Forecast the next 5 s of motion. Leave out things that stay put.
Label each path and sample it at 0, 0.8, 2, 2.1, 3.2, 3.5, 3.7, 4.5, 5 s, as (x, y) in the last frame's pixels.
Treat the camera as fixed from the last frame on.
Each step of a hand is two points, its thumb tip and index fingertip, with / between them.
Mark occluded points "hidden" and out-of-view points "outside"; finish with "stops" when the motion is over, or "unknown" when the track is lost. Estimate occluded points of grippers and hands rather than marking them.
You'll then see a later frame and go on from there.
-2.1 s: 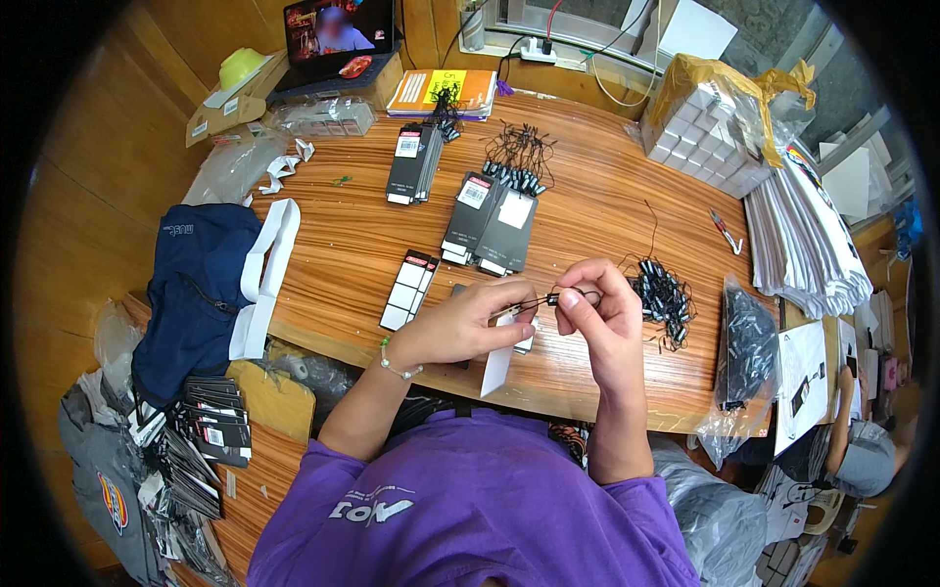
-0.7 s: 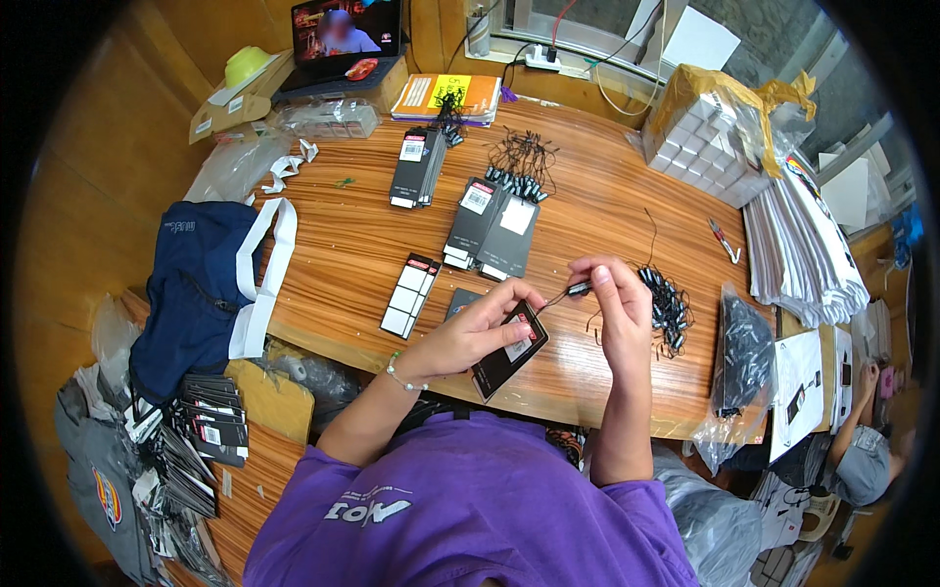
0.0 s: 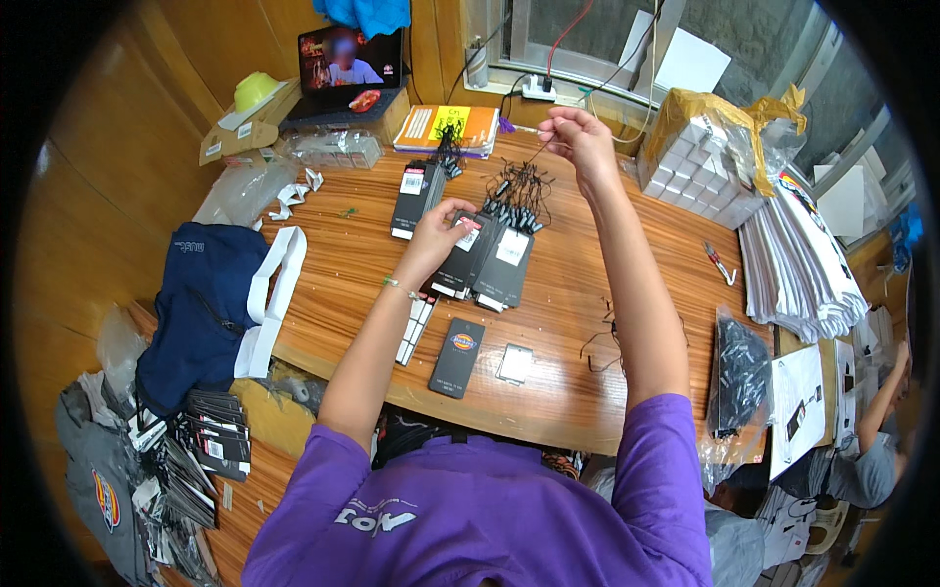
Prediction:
black Dickies hang tag: (457, 357) (457, 357) (451, 372) (457, 372) (508, 396) (504, 397) (505, 398) (510, 404) (598, 365)
small barcode label: (515, 362) (515, 362) (524, 369) (520, 376) (504, 386) (502, 389) (502, 390) (507, 395) (600, 362)
black cord with plastic seal: hidden hidden hidden hidden hidden hidden hidden (693, 335) (620, 331)
left hand: (473, 225)/(475, 211) (475, 232)/(478, 220) (456, 350)/(460, 328) (458, 353)/(462, 331) (498, 382)/(499, 364) (495, 383)/(498, 365) (496, 384)/(499, 366) (504, 388)/(507, 372) (599, 356)/(608, 349)
right hand: (557, 117)/(548, 112) (530, 167)/(532, 155) (534, 362)/(541, 356) (528, 366)/(534, 361) (679, 338)/(680, 331) (688, 347)/(693, 335) (679, 355)/(679, 348) (692, 336)/(692, 328) (627, 343)/(626, 329)

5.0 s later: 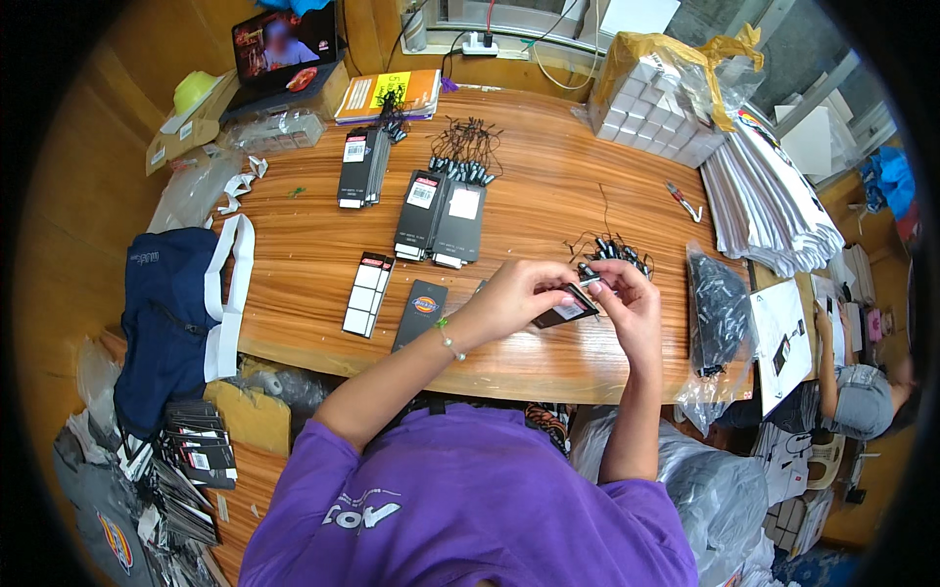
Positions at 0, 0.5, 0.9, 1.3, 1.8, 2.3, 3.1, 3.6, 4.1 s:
black Dickies hang tag: (566, 307) (521, 321) (506, 318) (500, 292) (503, 296) (508, 284) (473, 266) (550, 334) (536, 342)
small barcode label: (568, 307) (527, 315) (512, 309) (503, 288) hidden hidden hidden hidden hidden
black cord with plastic seal: (586, 273) (544, 286) (548, 286) hidden hidden hidden hidden hidden hidden
left hand: (567, 301)/(576, 292) (525, 306)/(530, 292) (508, 301)/(513, 285) (497, 286)/(500, 269) (501, 288)/(505, 275) (503, 294)/(503, 283) (495, 310)/(501, 305) (383, 275)/(374, 240) (377, 282)/(375, 261)
right hand: (595, 284)/(592, 271) (627, 286)/(630, 270) (632, 269)/(633, 264) (528, 295)/(531, 297) (521, 290)/(525, 293) (518, 283)/(514, 293) (518, 297)/(515, 292) (595, 297)/(590, 294) (551, 321)/(556, 297)

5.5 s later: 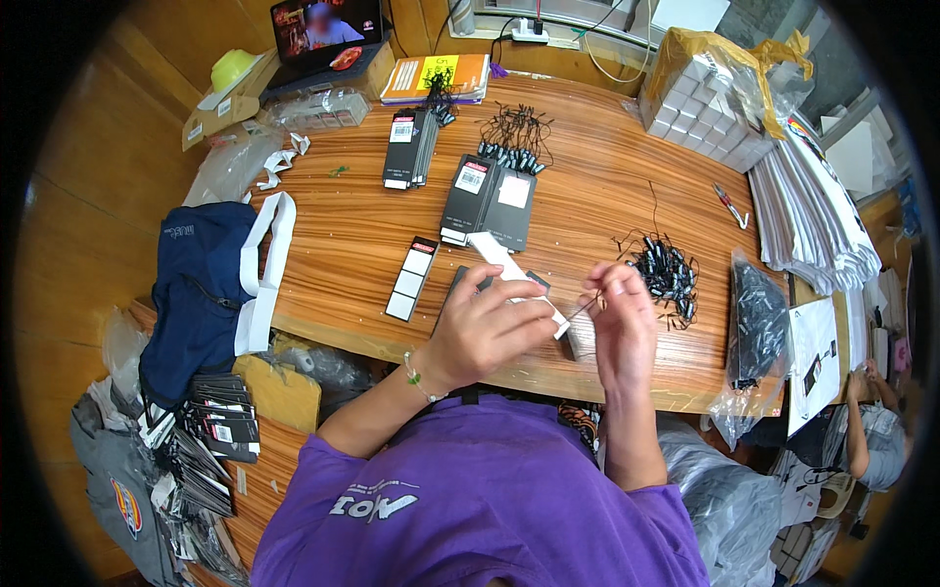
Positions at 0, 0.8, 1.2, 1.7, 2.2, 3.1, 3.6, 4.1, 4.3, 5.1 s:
black Dickies hang tag: (583, 330) (538, 338) (544, 296) (544, 313) (527, 327) (519, 332) (522, 350) (536, 340) (556, 337) (506, 205)
small barcode label: hidden (544, 329) hidden hidden hidden hidden hidden hidden hidden (512, 187)
black cord with plastic seal: hidden hidden (525, 293) (540, 295) (542, 311) (547, 305) (551, 313) (543, 272) (570, 250) (530, 153)
long tag with white squares: (513, 279) (558, 310) (553, 298) hidden hidden hidden hidden hidden hidden hidden
left hand: (533, 325)/(546, 321) (539, 319)/(539, 303) (536, 304)/(532, 290) (535, 304)/(535, 287) (531, 312)/(542, 298) (531, 307)/(541, 292) (539, 315)/(550, 302) (540, 291)/(535, 248) (543, 322)/(531, 259) (501, 191)/(505, 164)
right hand: (616, 279)/(609, 280) (649, 277)/(639, 270) (575, 301)/(569, 285) (563, 304)/(569, 283) (553, 313)/(562, 291) (555, 310)/(554, 300) (558, 314)/(556, 310) (556, 286)/(544, 294) (577, 264)/(562, 276) (576, 48)/(563, 54)

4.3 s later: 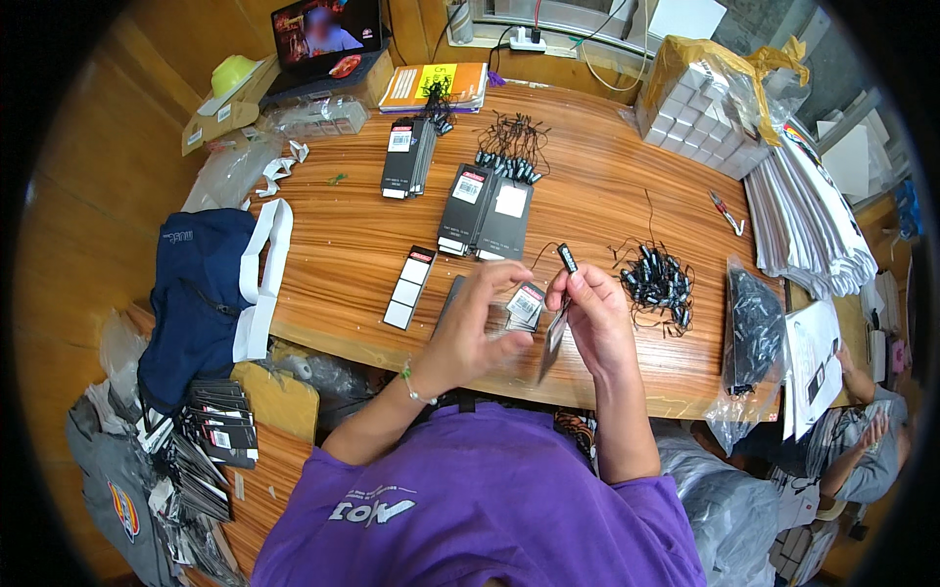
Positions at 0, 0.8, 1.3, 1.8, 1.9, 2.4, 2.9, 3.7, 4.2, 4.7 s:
black Dickies hang tag: (552, 345) (504, 214) stops
black cord with plastic seal: (567, 260) (528, 163) hidden hidden hidden hidden hidden hidden hidden hidden
black Dickies hang tag: (451, 301) (451, 301) (451, 301) (451, 301) (461, 308) (451, 311) (509, 327) (534, 326) (597, 330) (564, 341)
small barcode label: (526, 305) (526, 305) (526, 305) (526, 305) (526, 301) (524, 311) (504, 326) (522, 332) (544, 339) (567, 346)
black cord with plastic seal: hidden hidden hidden hidden hidden hidden hidden (683, 289) (597, 300) (580, 307)
left hand: (540, 331)/(528, 268) (498, 200)/(503, 174) (481, 224)/(471, 183) (468, 314)/(469, 268) (466, 313)/(469, 270) (457, 307)/(456, 281) (490, 324)/(492, 308) (510, 323)/(516, 319) (579, 327)/(590, 323) (563, 333)/(568, 332)
right hand: (573, 273)/(559, 285) (574, 58)/(561, 64) (512, 100)/(509, 109) (545, 258)/(548, 252) (532, 306)/(548, 284) (526, 312)/(536, 297) (534, 324)/(545, 301) (683, 292)/(691, 293) (614, 308)/(613, 298) (671, 306)/(668, 286)

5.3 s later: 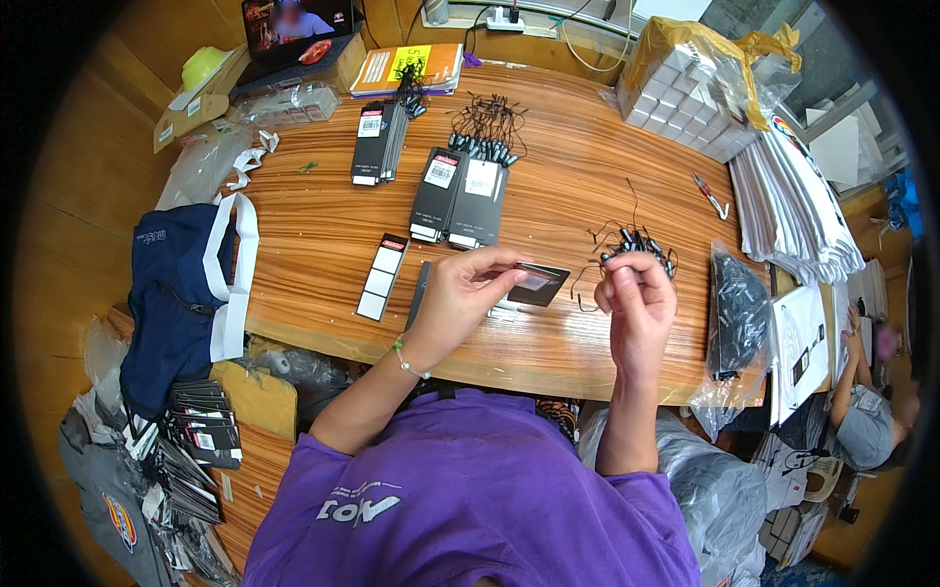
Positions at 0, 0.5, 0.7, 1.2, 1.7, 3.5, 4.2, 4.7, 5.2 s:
black Dickies hang tag: (536, 285) (533, 279) (530, 284) (542, 267) (531, 275) (596, 361) (521, 340) (539, 339) (548, 344)
long tag with white squares: (382, 276) (382, 276) (382, 276) (382, 276) (382, 276) (381, 280) (508, 303) (509, 312) (497, 276)
left hand: (520, 277)/(526, 262) (523, 272)/(527, 253) (525, 275)/(531, 258) (530, 284)/(530, 268) (525, 289)/(528, 274) (390, 272)/(394, 233) (516, 311)/(518, 291) (532, 317)/(536, 299) (539, 331)/(554, 323)
right hand: (618, 271)/(611, 266) (550, 285)/(553, 286) (546, 283)/(550, 285) (546, 272)/(540, 281) (543, 276)/(536, 287) (664, 343)/(656, 338) (541, 312)/(558, 291) (553, 312)/(574, 288) (575, 307)/(568, 303)

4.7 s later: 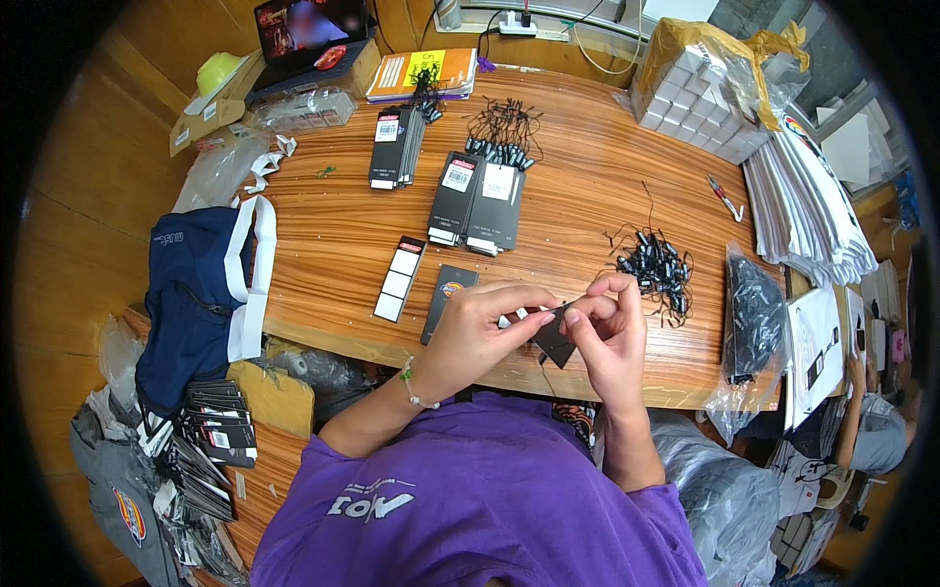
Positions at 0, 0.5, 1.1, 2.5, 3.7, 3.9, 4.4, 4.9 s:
black Dickies hang tag: (555, 340) (564, 346) (574, 353) (543, 311) (515, 372) (522, 338) (536, 326) (519, 346)
small barcode label: hidden hidden (574, 344) hidden hidden hidden (530, 293) (524, 313)
black cord with plastic seal: hidden hidden (599, 316) (544, 296) (539, 280) (516, 254) (568, 252) (564, 232)
long tag with white squares: (526, 314) (514, 278) (584, 324) hidden (520, 377) (545, 351) (530, 384) (494, 399)
left hand: (548, 319)/(552, 302) (555, 333)/(570, 325) (551, 317)/(553, 321) (546, 305)/(549, 285) (537, 294)/(539, 272) (529, 260)/(508, 205) (538, 312)/(534, 255) (527, 327)/(542, 289)
right hand: (569, 314)/(590, 291) (591, 309)/(584, 305) (683, 267)/(678, 262) (567, 305)/(580, 292) (543, 314)/(519, 300) (553, 272)/(518, 278) (566, 259)/(538, 260) (562, 229)/(547, 243)

